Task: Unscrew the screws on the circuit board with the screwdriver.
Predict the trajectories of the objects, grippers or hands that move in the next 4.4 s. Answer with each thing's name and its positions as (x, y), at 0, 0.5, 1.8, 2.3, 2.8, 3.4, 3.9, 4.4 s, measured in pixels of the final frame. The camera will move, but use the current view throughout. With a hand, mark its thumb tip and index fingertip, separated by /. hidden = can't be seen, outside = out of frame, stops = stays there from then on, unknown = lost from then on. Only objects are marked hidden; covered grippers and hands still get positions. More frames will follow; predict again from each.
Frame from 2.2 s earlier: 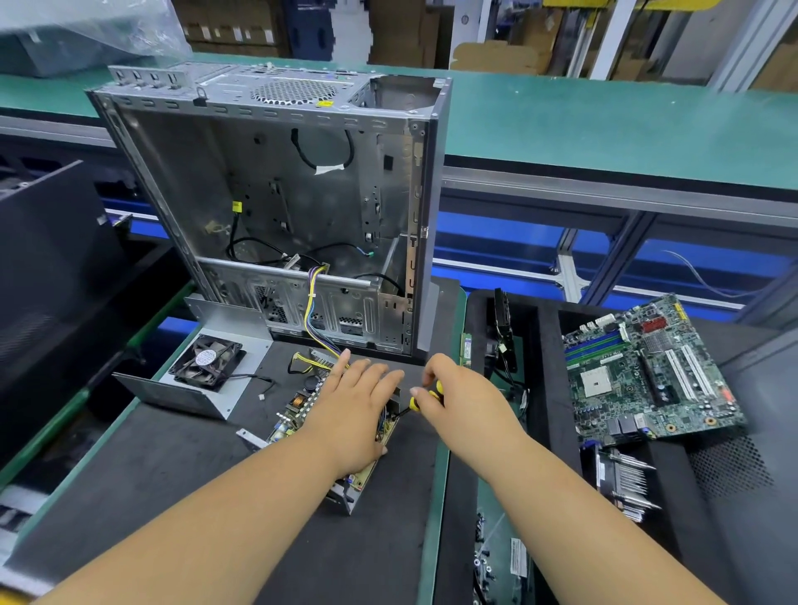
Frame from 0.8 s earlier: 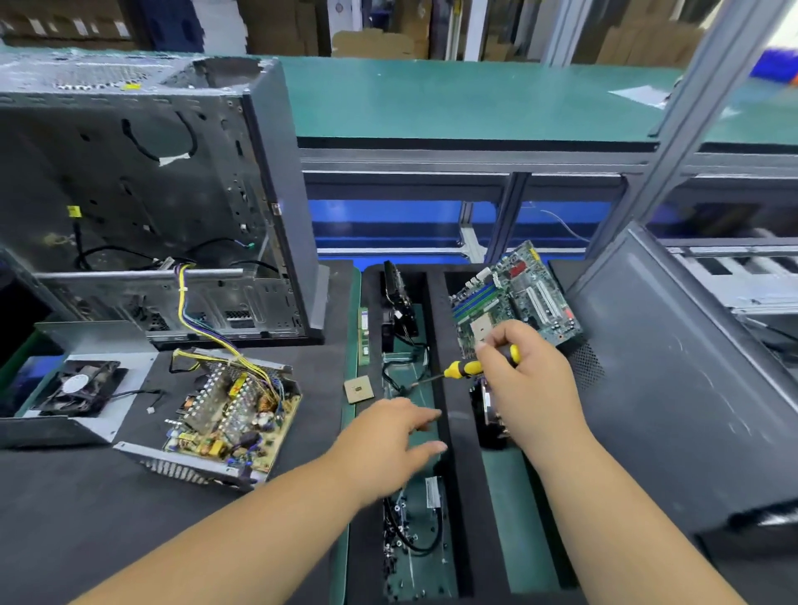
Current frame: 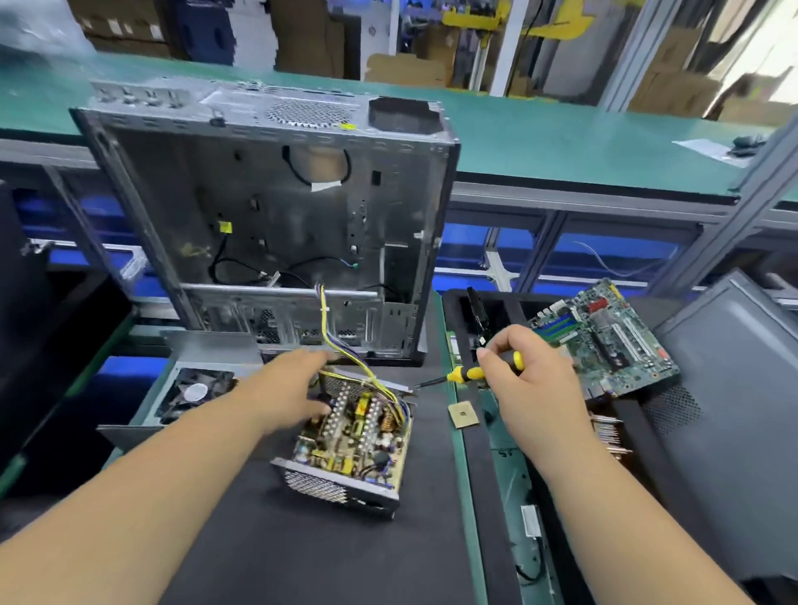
yellow and black screwdriver: (464, 374) (427, 376) (332, 435) (330, 437) (322, 440) (324, 444) (322, 439) (316, 442)
open power supply with circuit board: (353, 437) (358, 458) (383, 464) stops
left hand: (329, 408)/(334, 356) (350, 385)/(317, 388) (311, 470)/(327, 394) (334, 472)/(328, 398) (334, 472)/(325, 399) (333, 474)/(326, 402) stops
right hand: (483, 351)/(489, 362) (451, 352)/(455, 365) (329, 417)/(339, 417) (317, 411)/(343, 405) (311, 415)/(334, 413) (309, 410)/(340, 408) (316, 407)/(337, 417) (312, 413)/(330, 416)

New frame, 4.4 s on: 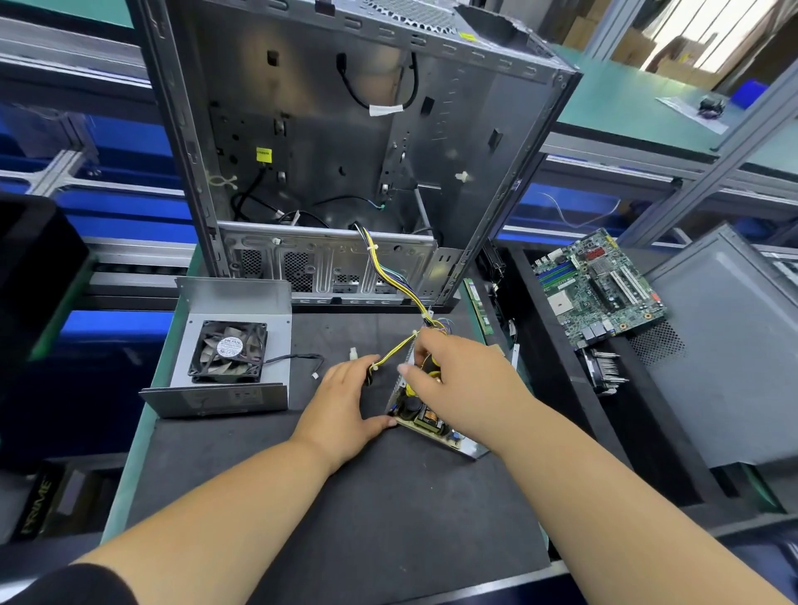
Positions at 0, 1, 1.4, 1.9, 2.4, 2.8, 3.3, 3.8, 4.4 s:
yellow and black screwdriver: (411, 389) (411, 387) (413, 380) (412, 382) (420, 389) (421, 376) (424, 372) stops
open power supply with circuit board: (439, 407) (438, 407) (439, 407) (439, 406) (447, 408) (449, 413) (454, 410) (458, 412) (460, 414)
left hand: (395, 419)/(378, 355) (394, 418)/(379, 356) (394, 418)/(379, 355) (395, 419)/(379, 356) (389, 419)/(372, 350) (395, 426)/(373, 415) (389, 419)/(382, 413) stops

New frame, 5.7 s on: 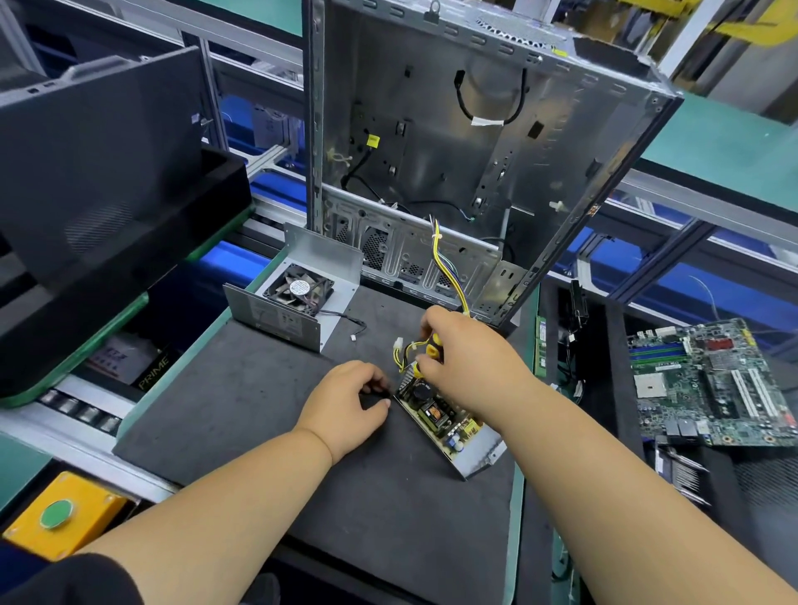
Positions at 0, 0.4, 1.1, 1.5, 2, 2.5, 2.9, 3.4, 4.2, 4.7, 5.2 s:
yellow and black screwdriver: (424, 359) (424, 366) (445, 366) (459, 369) (512, 367) (528, 383) (533, 378) (548, 375) outside (683, 406) (557, 383)
open power supply with circuit board: (449, 414) (448, 413) (456, 413) (454, 408) (462, 399) (462, 399) (462, 399) (462, 399) (462, 399) (474, 410) (465, 407)
left hand: (385, 405)/(387, 392) (386, 406)/(387, 393) (395, 404)/(398, 400) (386, 401)/(383, 409) (399, 401)/(394, 399) (393, 398)/(389, 406) (361, 422)/(383, 422) (397, 385)/(389, 392) (677, 493)/(680, 498) (509, 375)/(533, 368) (500, 416)/(523, 385)
right hand: (416, 347)/(423, 334) (416, 345)/(429, 339) (450, 351)/(456, 348) (460, 356)/(468, 355) (524, 353)/(534, 356) (538, 368)/(550, 373) (536, 364)/(549, 369) (553, 363)/(566, 367) outside (707, 388)/(718, 408) (560, 362)/(572, 371)

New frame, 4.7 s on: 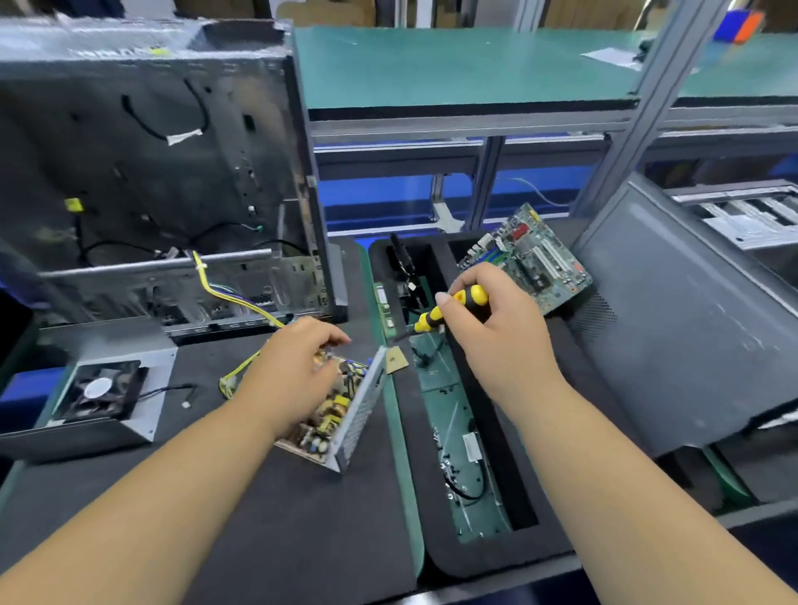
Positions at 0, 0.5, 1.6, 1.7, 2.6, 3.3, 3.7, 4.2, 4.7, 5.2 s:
yellow and black screwdriver: (433, 319) (354, 350) (352, 356) (349, 350) stops
left hand: (326, 361)/(346, 343) (345, 399)/(357, 359) (355, 400)/(357, 359) (355, 399)/(357, 359) (354, 398)/(356, 359) (355, 398)/(356, 357) (353, 398)/(354, 361) (353, 398)/(357, 360) (351, 399)/(356, 360) (344, 359)/(364, 356)
right hand: (442, 294)/(455, 306) (349, 330)/(362, 332) (351, 355)/(345, 351) (336, 347)/(348, 344) (347, 348)/(349, 337) (328, 334)/(355, 333) (347, 339)/(354, 330) (339, 348)/(345, 337) (338, 350)/(345, 332) (351, 351)/(345, 336)

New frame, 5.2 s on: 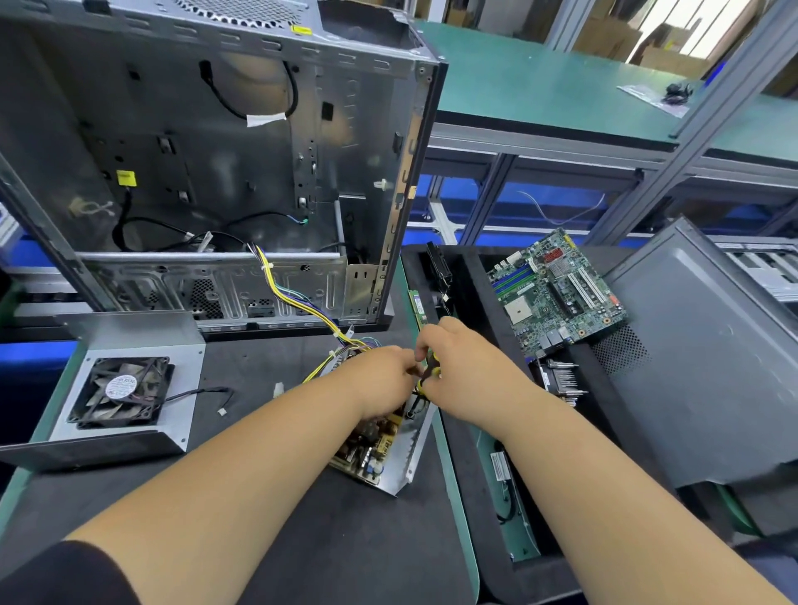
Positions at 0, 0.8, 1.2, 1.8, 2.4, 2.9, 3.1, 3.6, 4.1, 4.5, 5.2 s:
left hand: (403, 376)/(418, 372) (408, 380)/(408, 387) (410, 379)/(406, 384) (412, 380)/(407, 383) (422, 391)/(424, 377) (421, 385)/(418, 376) (419, 382)/(419, 377) (416, 386)/(414, 379) (419, 381)/(412, 378) (412, 383)/(409, 381) (410, 380)/(405, 386)
right hand: (427, 374)/(420, 357) (426, 374)/(426, 357) (436, 380)/(415, 360) (439, 375)/(415, 361) (447, 358)/(450, 343) (429, 372)/(433, 359) (431, 369)/(433, 356) (441, 383)/(421, 374) (426, 369)/(426, 365) (425, 371)/(421, 366) (427, 370)/(428, 355)

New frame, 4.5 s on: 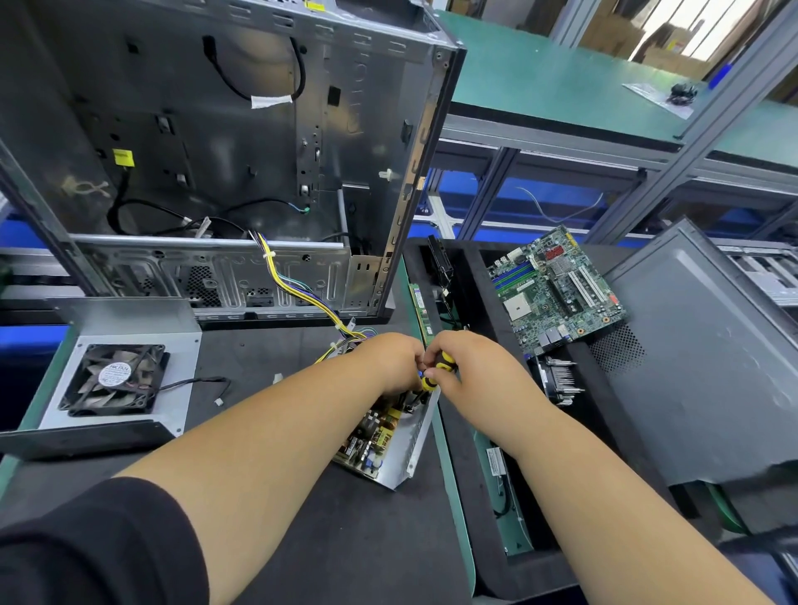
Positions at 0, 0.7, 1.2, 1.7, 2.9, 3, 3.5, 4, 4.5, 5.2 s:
right hand: (428, 365)/(424, 360) (431, 364)/(431, 349) (437, 369)/(431, 354) (429, 349)/(441, 344) (428, 355)/(437, 353) (434, 362)/(436, 358) (429, 364)/(439, 356) (417, 356)/(443, 348) (420, 352)/(444, 344) (424, 355)/(437, 346)

